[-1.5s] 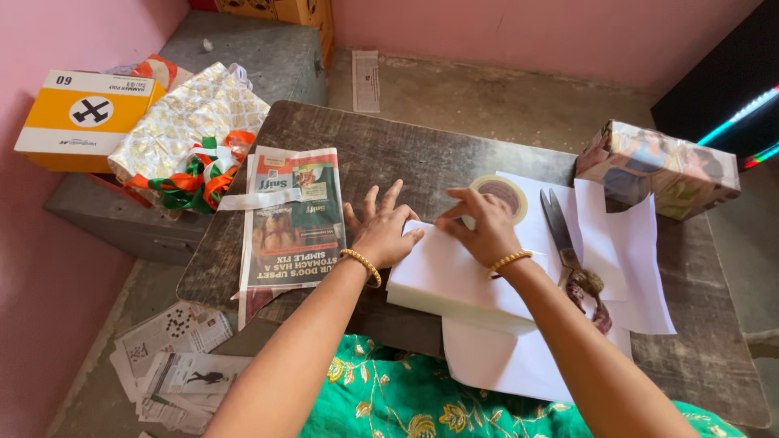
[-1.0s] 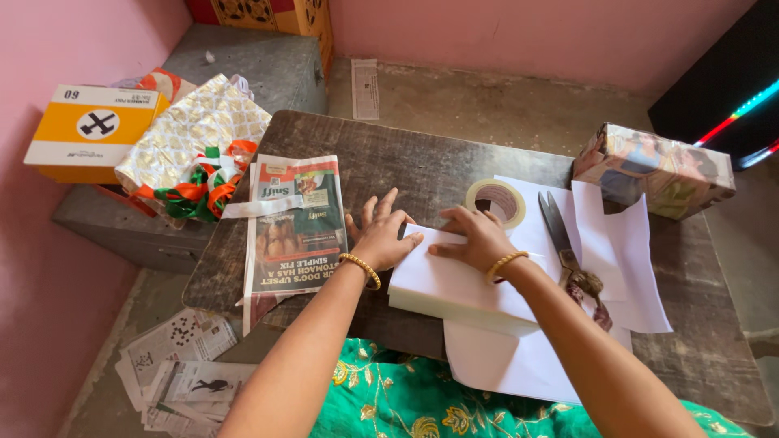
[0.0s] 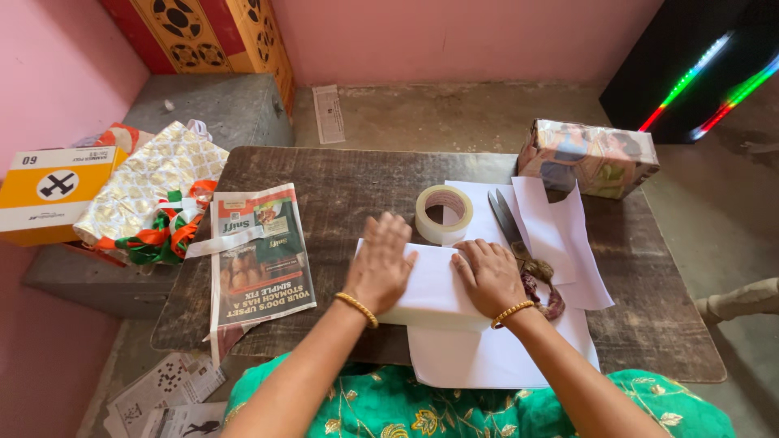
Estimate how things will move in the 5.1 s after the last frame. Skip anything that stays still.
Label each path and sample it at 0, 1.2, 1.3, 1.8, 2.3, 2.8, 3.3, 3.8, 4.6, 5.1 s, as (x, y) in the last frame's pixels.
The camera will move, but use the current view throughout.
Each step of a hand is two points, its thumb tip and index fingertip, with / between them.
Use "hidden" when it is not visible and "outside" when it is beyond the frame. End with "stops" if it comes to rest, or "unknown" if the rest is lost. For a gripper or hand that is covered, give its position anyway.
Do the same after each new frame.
box wrapped in white paper: (428, 283) (411, 292) (425, 289) stops
roll of clear packing tape: (443, 214) (443, 214) (443, 214) (441, 211) (457, 209) (445, 367) (463, 409) (460, 397) (488, 229) (452, 229)
large scissors with brass handles: (521, 251) (504, 250) (514, 251) (516, 251) (530, 285) (530, 285) (530, 285) (530, 285) (521, 260) (529, 256)
left hand: (417, 254)/(405, 221) (426, 315)/(405, 268) (397, 292)/(366, 257) (458, 237)/(452, 227) (424, 193)/(441, 185) (378, 297)/(396, 297) (421, 323)/(414, 319) (390, 301)/(392, 310) (455, 198)/(458, 205) (413, 196)/(419, 200)
right hand: (456, 259)/(457, 251) (517, 287)/(523, 277) (509, 288)/(524, 283) (527, 265)/(524, 262) (537, 210)/(503, 208) (472, 345)/(459, 298) (445, 380)/(458, 312) (457, 383)/(456, 319) (524, 257)/(539, 238) (527, 287)/(540, 294)

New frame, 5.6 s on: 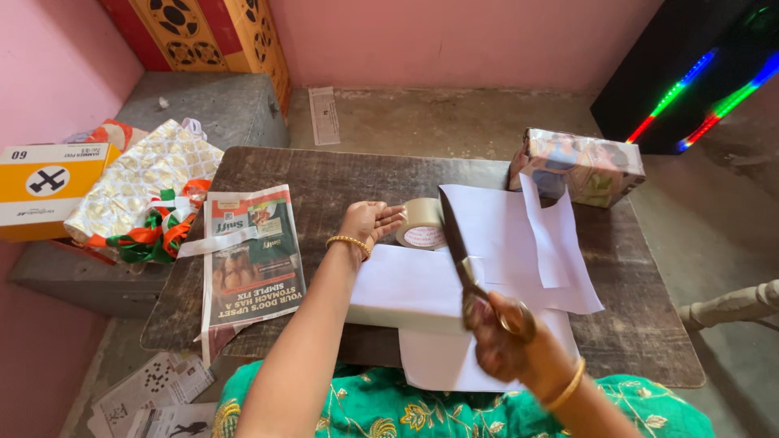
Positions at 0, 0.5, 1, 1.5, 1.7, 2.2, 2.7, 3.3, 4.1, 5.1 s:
roll of clear packing tape: (422, 224) (417, 218) (414, 218) (388, 228) stops
large scissors with brass handles: (469, 280) (416, 295) (400, 272) (413, 265) (474, 231) (491, 227) stops
cut strip of clear tape: hidden hidden (390, 210) (380, 201) (380, 199) (396, 197) (411, 206) (427, 215) (411, 246) (420, 251)
left hand: (379, 201)/(387, 206) (376, 202)/(387, 207) (378, 203)/(387, 206) (373, 200)/(387, 205) (373, 197)/(379, 205) (389, 197)/(393, 199) (416, 205)/(413, 199) (408, 201)/(409, 204) (381, 243)/(367, 222) (424, 268)/(424, 258)
right hand: (499, 294)/(485, 306) (430, 313)/(425, 348) (419, 279)/(408, 308) (429, 271)/(426, 303) (472, 242)/(472, 262) (487, 249)/(503, 246) (415, 190)/(422, 201) (450, 206)/(458, 188) (446, 243)/(453, 197) (429, 257)/(428, 199)

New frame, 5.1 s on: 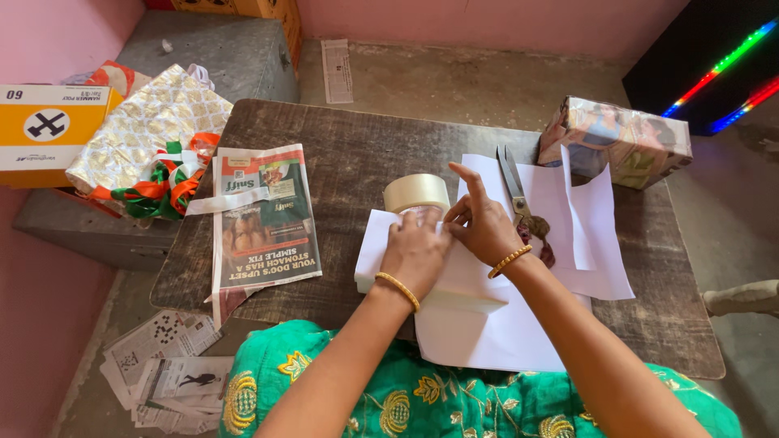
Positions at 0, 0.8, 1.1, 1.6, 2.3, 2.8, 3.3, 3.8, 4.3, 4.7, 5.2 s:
box wrapped in white paper: (436, 260) (439, 257) (437, 259) (440, 254) (430, 263) (428, 260) (453, 302) (478, 281) (484, 255) (479, 252) (482, 265)
left hand: (444, 242)/(444, 231) (440, 248)/(451, 239) (434, 253)/(448, 238) (427, 263)/(438, 244) (401, 237)/(397, 214) (372, 220)/(361, 225) (323, 221)/(375, 206) (384, 222)/(423, 211) (411, 214)/(439, 198) (416, 209)/(442, 188) (408, 214)/(430, 200)
right hand: (450, 229)/(454, 167) (464, 221)/(451, 210) (459, 224)/(462, 222) (461, 230)/(458, 220) (408, 308)/(416, 253) (417, 294)/(410, 205) (450, 300)/(518, 178) (447, 315)/(513, 214) (463, 301)/(482, 235) (492, 257)/(514, 225) (543, 243)/(521, 212)

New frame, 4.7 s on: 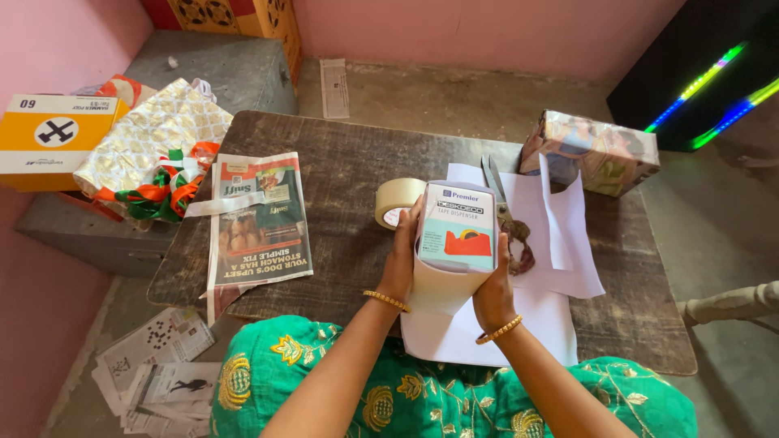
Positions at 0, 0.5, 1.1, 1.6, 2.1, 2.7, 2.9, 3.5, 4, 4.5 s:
box wrapped in white paper: (454, 246) (456, 256) (460, 289) stops
creased white paper sheet: (521, 217) (521, 217) (521, 217) (521, 217) (532, 221) (598, 191) (727, 181) (724, 229) (487, 217) (450, 218)
left hand: (402, 212)/(428, 195) (395, 218)/(417, 206) outside outside outside (483, 324)/(477, 314) (487, 317)/(483, 301) (508, 292)/(468, 244) (388, 168)/(389, 158) (392, 208)/(399, 198)
right hand: (477, 262)/(498, 232) (522, 246)/(503, 219) (522, 277)/(526, 266) (519, 287)/(523, 279) (554, 248)/(571, 237) (694, 219)/(696, 225) outside outside (619, 265)/(623, 248) (516, 288)/(505, 260)

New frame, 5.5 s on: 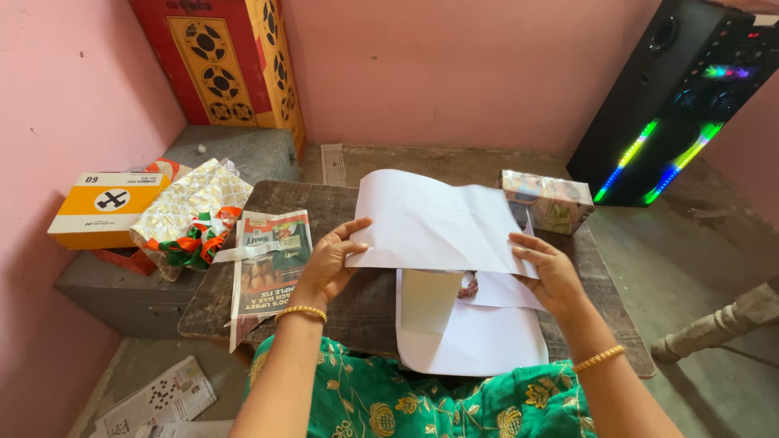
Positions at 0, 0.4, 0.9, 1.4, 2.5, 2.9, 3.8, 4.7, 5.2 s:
box wrapped in white paper: (428, 296) (428, 296) (428, 296) (428, 296) (423, 304) (464, 307) (494, 293) (453, 312) (429, 313)
creased white paper sheet: (436, 226) (455, 236) (447, 234) (431, 248) (433, 248) (472, 252) (494, 254) (463, 250) (431, 251)
left hand: (365, 246)/(370, 223) (383, 258)/(385, 229) (357, 235)/(368, 222) (371, 267)/(378, 259) (394, 268)/(405, 258) (449, 274)/(444, 262) (493, 296)/(477, 261) (436, 263)/(432, 268) (398, 252)/(386, 243)
right hand: (518, 249)/(512, 238) (543, 260)/(537, 248) (541, 265)/(530, 250) (494, 292)/(483, 277) (472, 287)/(456, 268) (531, 251)/(484, 264) (544, 256)/(501, 267) (513, 258)/(474, 264) (468, 258)/(450, 263)

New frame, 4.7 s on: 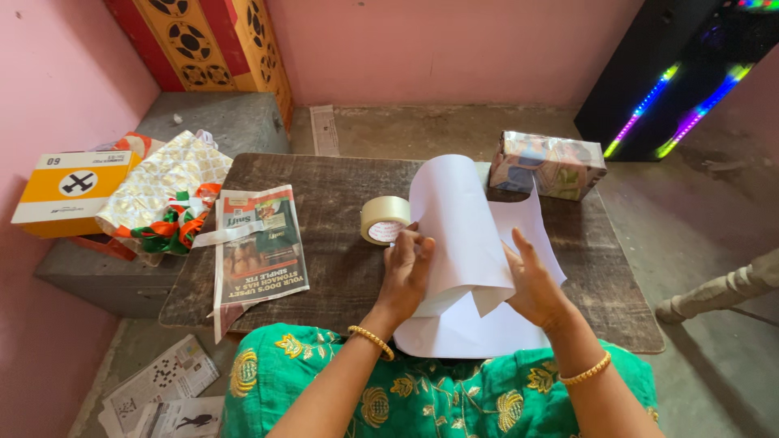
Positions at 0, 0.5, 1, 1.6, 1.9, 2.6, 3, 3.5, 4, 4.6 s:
box wrapped in white paper: (448, 298) (422, 299) (417, 301) (417, 301) (417, 301) (417, 301) (417, 301) (417, 301) hidden hidden
creased white paper sheet: (460, 227) (424, 228) (418, 226) (430, 228) (424, 229) (432, 232) (431, 224) (421, 218) (455, 231) (423, 259)
left hand: (429, 245)/(426, 247) (387, 232)/(374, 220) (455, 233)/(438, 194) (438, 246)/(421, 196) (389, 213)/(371, 188) (336, 210)/(348, 188) (339, 219)/(344, 187) (338, 201)/(335, 168) (376, 145)/(385, 114) (457, 243)/(456, 216)
right hand: (516, 235)/(472, 241) (465, 236)/(446, 240) (463, 237)/(457, 221) (443, 252)/(433, 207) (459, 226)/(462, 188) (521, 204)/(513, 188) (535, 209)/(521, 186) (522, 255)/(523, 208) (498, 324)/(498, 299) (411, 389)/(415, 329)

